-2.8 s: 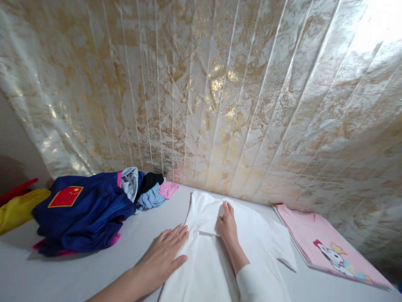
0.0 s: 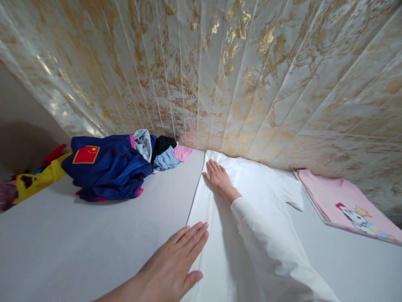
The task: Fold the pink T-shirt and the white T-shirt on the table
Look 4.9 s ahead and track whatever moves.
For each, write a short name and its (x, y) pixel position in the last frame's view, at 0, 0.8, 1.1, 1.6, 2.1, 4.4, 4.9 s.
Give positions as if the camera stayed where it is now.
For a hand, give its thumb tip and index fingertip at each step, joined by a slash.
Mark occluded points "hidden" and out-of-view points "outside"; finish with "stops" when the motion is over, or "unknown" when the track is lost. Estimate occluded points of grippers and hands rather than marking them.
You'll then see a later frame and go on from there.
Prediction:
white T-shirt: (239, 214) (241, 227) (243, 235) (245, 240) (245, 241) (238, 217) (236, 203)
left hand: (197, 268)/(211, 236) (191, 263)/(207, 237) (191, 261)/(203, 235) outside outside (182, 278)/(208, 263) unknown
right hand: (204, 173)/(208, 163) (207, 203)/(205, 186) (211, 254)/(196, 232) outside outside (198, 191)/(202, 177) (203, 163)/(207, 154)

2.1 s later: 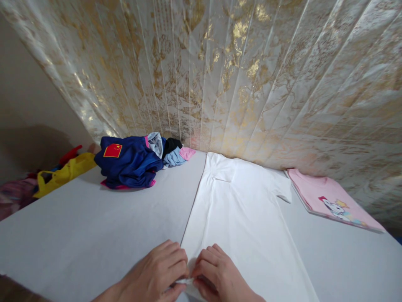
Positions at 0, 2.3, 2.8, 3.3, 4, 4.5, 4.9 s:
white T-shirt: (239, 216) (234, 201) (234, 196) (233, 191) (235, 187) (233, 188) (234, 185)
left hand: (178, 279)/(184, 283) (191, 241)/(210, 230) unknown
right hand: (195, 278)/(195, 281) (201, 183)/(205, 173) (205, 162)/(208, 155) (225, 161)/(226, 156) (236, 164)/(235, 163) (237, 170)/(240, 160) (233, 165)/(229, 158)

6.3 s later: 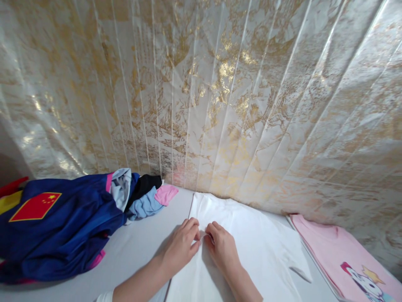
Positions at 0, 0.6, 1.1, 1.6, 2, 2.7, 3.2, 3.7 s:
white T-shirt: (230, 252) (231, 254) (230, 250) (234, 250) (233, 253) (234, 252) (218, 254) (215, 254)
left hand: (195, 241)/(199, 243) (194, 240)/(205, 234) (205, 263)/(209, 234) (210, 284)/(207, 245) (203, 280)/(209, 243) (230, 254)/(230, 230) (216, 234)/(217, 207) (210, 230)/(218, 226)
right hand: (212, 236)/(207, 238) (211, 244)/(205, 246) (218, 235)/(206, 225) (191, 214)/(192, 201) (241, 217)/(239, 205) (254, 217)/(254, 220) (233, 200)/(233, 201) (241, 219)/(232, 212)

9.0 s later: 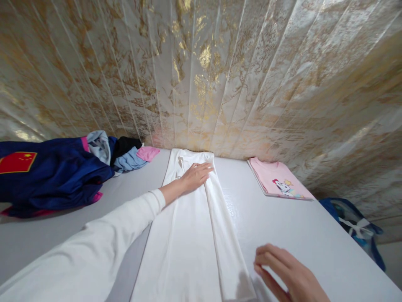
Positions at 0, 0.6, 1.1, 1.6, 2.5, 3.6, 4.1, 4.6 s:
white T-shirt: (190, 214) (195, 211) (195, 211) (196, 211) (192, 204) (192, 198) (192, 191) (191, 191)
left hand: (208, 177)/(214, 173) (225, 288)/(222, 285) (229, 285)/(221, 285) (232, 293)/(223, 292) (208, 259)/(220, 265) (209, 227)/(218, 221) (180, 153)/(182, 154) (174, 151)/(178, 154)
right hand: (257, 267)/(255, 272) (208, 193)/(206, 180) (206, 184)/(207, 174) (206, 183)/(208, 172) (221, 164)/(219, 159) (210, 156)/(211, 156) (194, 171)/(199, 163) (199, 168)/(200, 161)

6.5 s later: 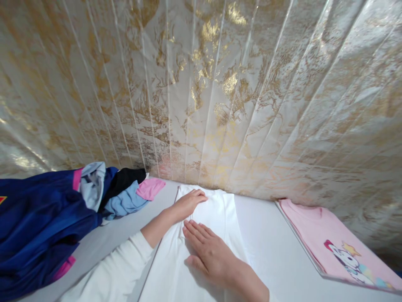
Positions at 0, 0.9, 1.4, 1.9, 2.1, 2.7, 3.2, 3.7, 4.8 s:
white T-shirt: (198, 247) (199, 247) (203, 249) (201, 243) (206, 249) (206, 238) (212, 233) (209, 230) (208, 230)
left hand: (199, 201)/(209, 202) (212, 219)/(212, 204) (201, 232)/(202, 212) (207, 194)/(205, 193) (201, 208)/(207, 199) (199, 224)/(198, 206) (215, 245)/(225, 234) (225, 261)/(229, 257) (241, 278)/(244, 284)
right hand: (186, 262)/(182, 232) (216, 203)/(215, 191) (215, 251)/(218, 224) (218, 206)/(216, 196) (221, 211)/(219, 199) (214, 223)/(217, 207) (222, 210)/(219, 200) (240, 296)/(235, 280) (265, 296)/(262, 291)

